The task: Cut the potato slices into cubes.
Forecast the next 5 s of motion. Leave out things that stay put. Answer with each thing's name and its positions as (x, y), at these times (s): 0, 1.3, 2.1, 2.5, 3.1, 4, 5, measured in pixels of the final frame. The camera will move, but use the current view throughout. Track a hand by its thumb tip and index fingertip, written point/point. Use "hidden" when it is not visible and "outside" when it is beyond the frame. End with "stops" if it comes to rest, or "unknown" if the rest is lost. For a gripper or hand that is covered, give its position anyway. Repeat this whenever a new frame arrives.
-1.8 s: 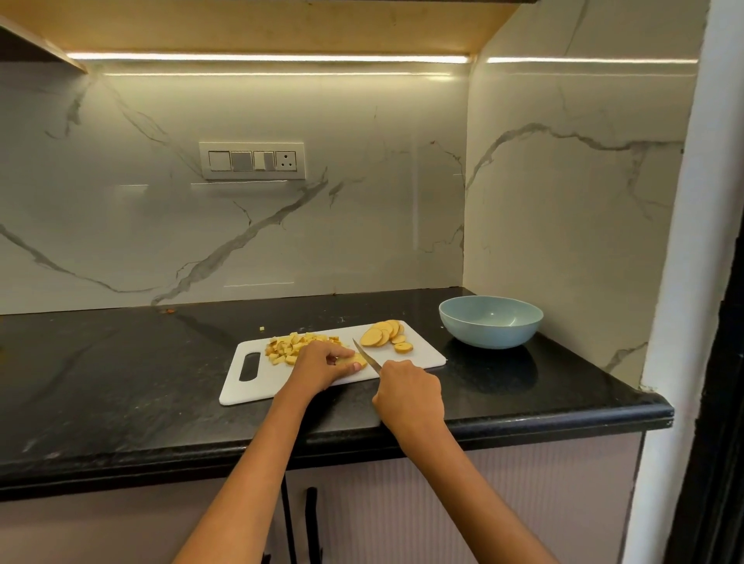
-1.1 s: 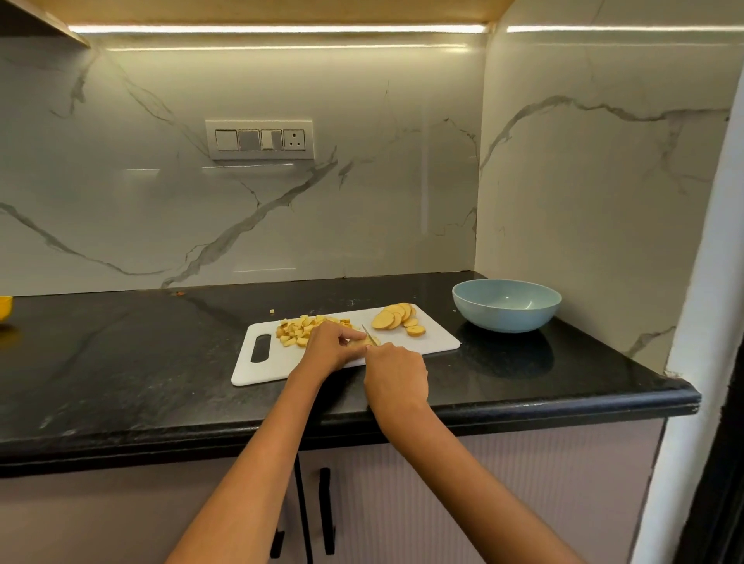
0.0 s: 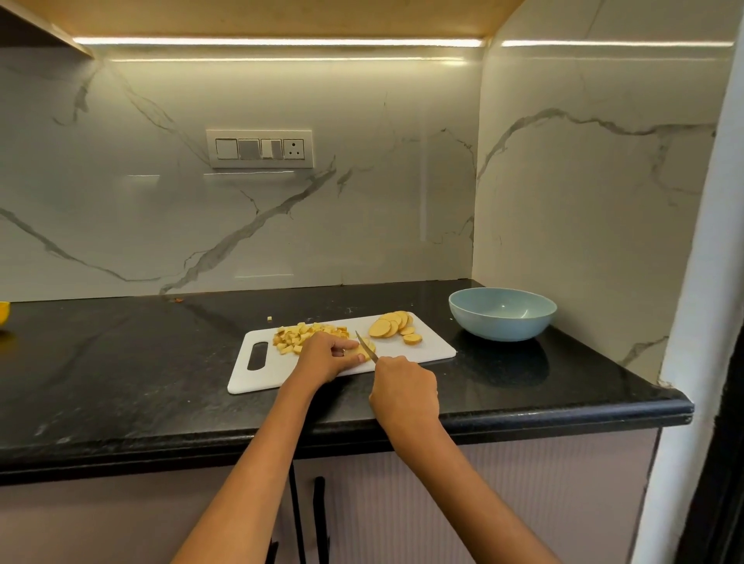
knife with red handle: (371, 352) (367, 353) (364, 355) (363, 352) (365, 356) (355, 355) (358, 358)
left hand: (361, 354)/(356, 339) (359, 353)/(352, 340) (355, 353)/(351, 342) (356, 353)/(352, 342) (346, 351)/(342, 342) (347, 354)/(343, 347) (343, 353)/(341, 348)
right hand: (379, 370)/(380, 360) (377, 378)/(379, 368) (378, 375)/(375, 367) (377, 368)/(377, 361) (377, 373)/(379, 366) (369, 377)/(365, 371) (371, 373)/(370, 365)

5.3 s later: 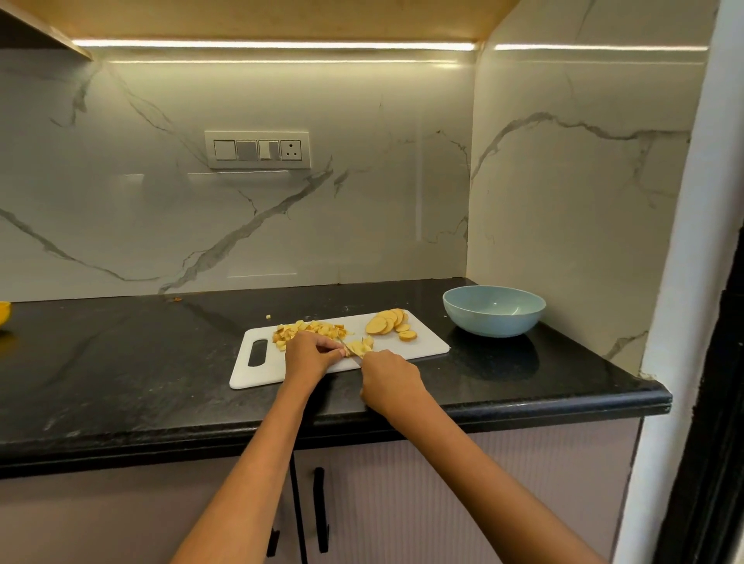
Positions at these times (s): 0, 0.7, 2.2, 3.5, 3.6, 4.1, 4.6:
knife with red handle: (355, 356) (374, 301) (382, 282) (382, 281) (382, 280) (390, 277) (391, 279)
left hand: (343, 350)/(339, 345) (373, 348)/(370, 332) (374, 345)/(376, 339) (330, 308)/(336, 308) (341, 313)/(346, 312) (333, 314)/(339, 312) (320, 336)/(334, 330)
right hand: (367, 372)/(366, 363) (388, 317)/(384, 338) (393, 296)/(391, 307) (392, 293)/(390, 304) (392, 292)/(391, 304) (398, 288)/(397, 300) (401, 291)/(399, 302)

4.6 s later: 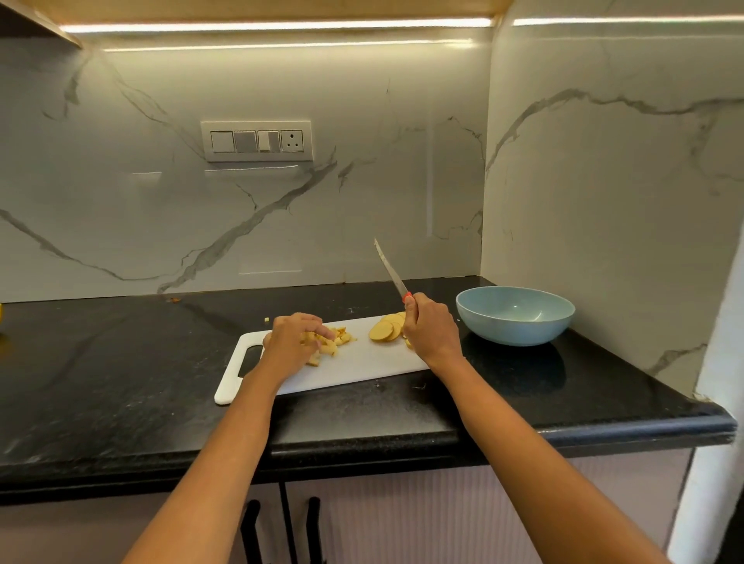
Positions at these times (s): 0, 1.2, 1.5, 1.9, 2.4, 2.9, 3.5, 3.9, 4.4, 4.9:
knife with red handle: (398, 280) (394, 281) (394, 283) (397, 276) (400, 274) (402, 272) (410, 274) (387, 320) (384, 355) (376, 352)
round potato slice: (380, 331) (380, 331) (380, 331) (378, 328) (383, 319) (383, 316) (371, 352) stops
left hand: (319, 344)/(334, 337) (304, 326)/(309, 318) (366, 328)/(359, 301) (387, 334)/(381, 303) (394, 327)/(389, 309) (391, 324)/(384, 307) (366, 357)/(377, 335) (372, 350)/(369, 343) stops
right hand: (408, 295)/(407, 306) (406, 295)/(406, 307) (405, 292)/(406, 306) (406, 287)/(407, 299) (410, 285)/(409, 297) (412, 284)/(411, 295) (417, 284)/(417, 294) (404, 334)/(399, 337) (391, 376)/(398, 361) (386, 372)/(386, 362)

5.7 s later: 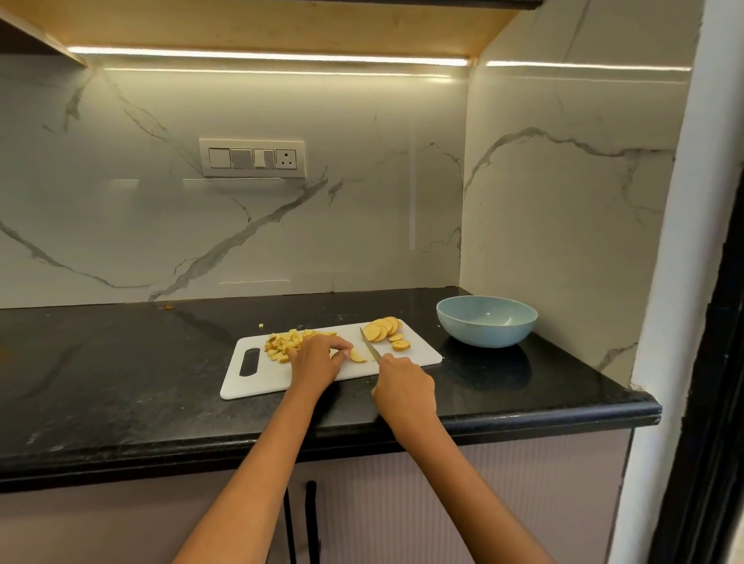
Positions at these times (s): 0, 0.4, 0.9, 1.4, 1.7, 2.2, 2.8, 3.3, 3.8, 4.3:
knife with red handle: (373, 350) (366, 358) (356, 355) (374, 347) (390, 320) (391, 318) (377, 344) (370, 359) (366, 354) (358, 359)
left hand: (345, 346)/(350, 343) (351, 351)/(353, 347) (351, 352)/(351, 352) (350, 352)/(353, 354) (348, 351)/(368, 345) (358, 356)/(371, 350) (354, 359)/(348, 356) (349, 352)/(333, 338) (350, 353)/(345, 344) (349, 350)/(350, 355)
right hand: (379, 377)/(383, 363) (374, 377)/(375, 367) (369, 368)/(368, 359) (386, 366)/(385, 356) (403, 339)/(399, 316) (402, 339)/(400, 315) (391, 360)/(391, 359) (382, 375)/(383, 366) (373, 376)/(376, 363) (371, 381)/(370, 373)

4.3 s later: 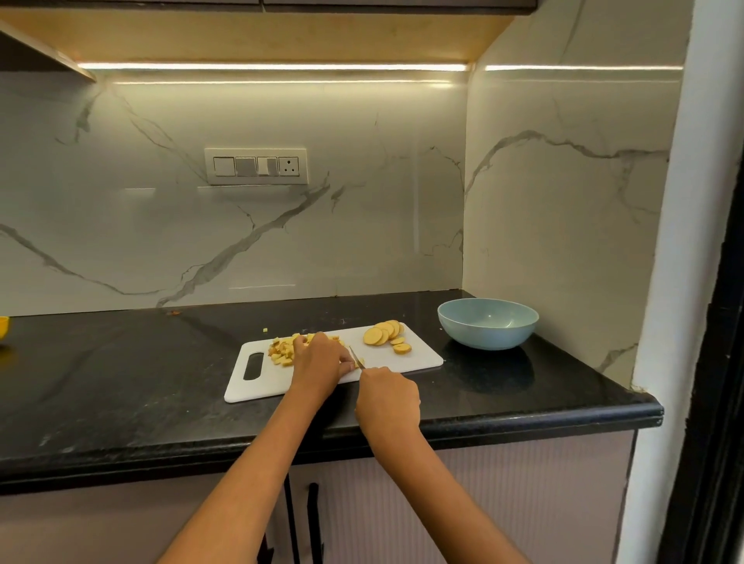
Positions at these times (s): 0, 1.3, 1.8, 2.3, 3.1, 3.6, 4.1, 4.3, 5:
knife with red handle: (358, 362) (357, 365) (354, 366) (354, 364) (339, 360) (371, 340) (365, 297) (367, 282) (414, 272)
left hand: (350, 353)/(351, 358) (337, 355)/(341, 353) (339, 355)/(342, 357) (339, 357)/(342, 358) (337, 357)/(338, 360) (340, 353)/(342, 355) (363, 352)/(361, 351) (332, 333)/(340, 330) (340, 339)/(345, 339)
right hand: (370, 383)/(370, 375) (371, 388)/(371, 379) (368, 383)/(367, 373) (364, 378)/(364, 371) (353, 371)/(351, 361) (382, 364)/(384, 340) (373, 314)/(378, 295) (377, 302)/(383, 280) (414, 288)/(425, 278)

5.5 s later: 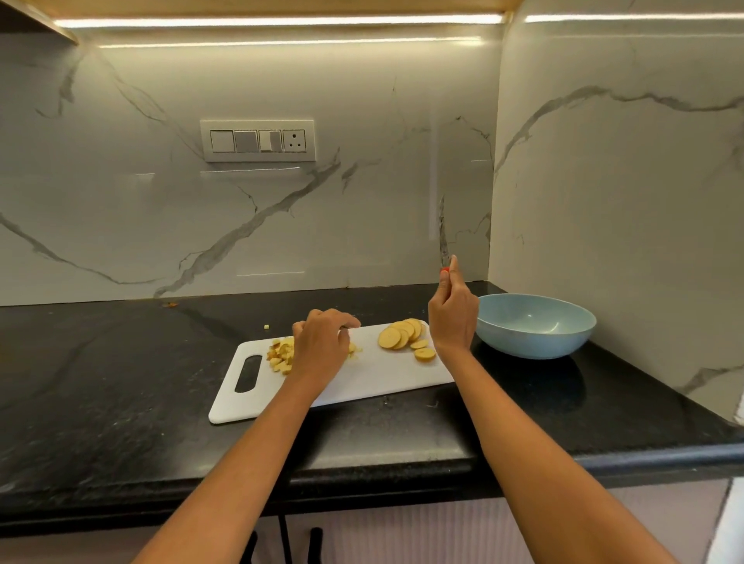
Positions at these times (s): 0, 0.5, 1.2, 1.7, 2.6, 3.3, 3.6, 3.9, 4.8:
knife with red handle: (444, 250) (428, 245) (442, 240) (442, 239) (454, 237) (388, 329) (396, 365) (395, 371) (389, 374)
small potato slice: (424, 354) (423, 352) (422, 351) (423, 349) (408, 335) (378, 366) stops
left hand: (342, 321)/(358, 317) (430, 346)/(429, 339) (418, 347)/(417, 341) (434, 354)/(428, 336) (418, 337)/(422, 322) (383, 363)/(374, 349) (376, 366)/(372, 358) stops
right hand: (444, 272)/(456, 258) (430, 271)/(442, 253) (441, 265)/(456, 249) (440, 264)/(453, 248) (453, 260)/(467, 245) (403, 341)/(399, 351) (412, 380)/(413, 378) (412, 390)/(413, 380) (405, 392)/(404, 380)

